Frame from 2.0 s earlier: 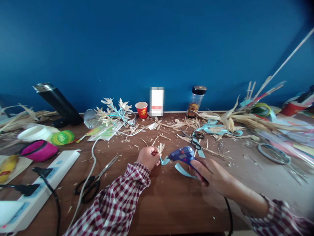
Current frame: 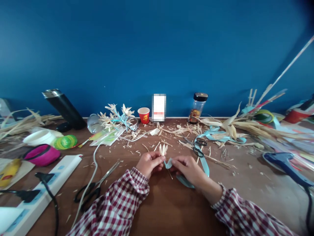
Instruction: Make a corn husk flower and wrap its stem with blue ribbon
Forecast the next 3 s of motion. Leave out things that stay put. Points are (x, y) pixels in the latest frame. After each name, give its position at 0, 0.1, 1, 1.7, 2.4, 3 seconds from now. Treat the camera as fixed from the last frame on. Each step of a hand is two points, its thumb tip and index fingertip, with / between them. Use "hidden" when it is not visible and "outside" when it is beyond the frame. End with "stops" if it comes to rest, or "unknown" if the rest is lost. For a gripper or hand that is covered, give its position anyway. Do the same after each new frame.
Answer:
left hand: (166, 156)/(166, 155) (166, 156)/(167, 156) (168, 156)/(167, 159) (170, 158)/(164, 160) (170, 160)/(167, 160) (171, 161)/(168, 160)
right hand: (172, 160)/(168, 166) (172, 160)/(168, 165) (173, 167)/(173, 175) stops

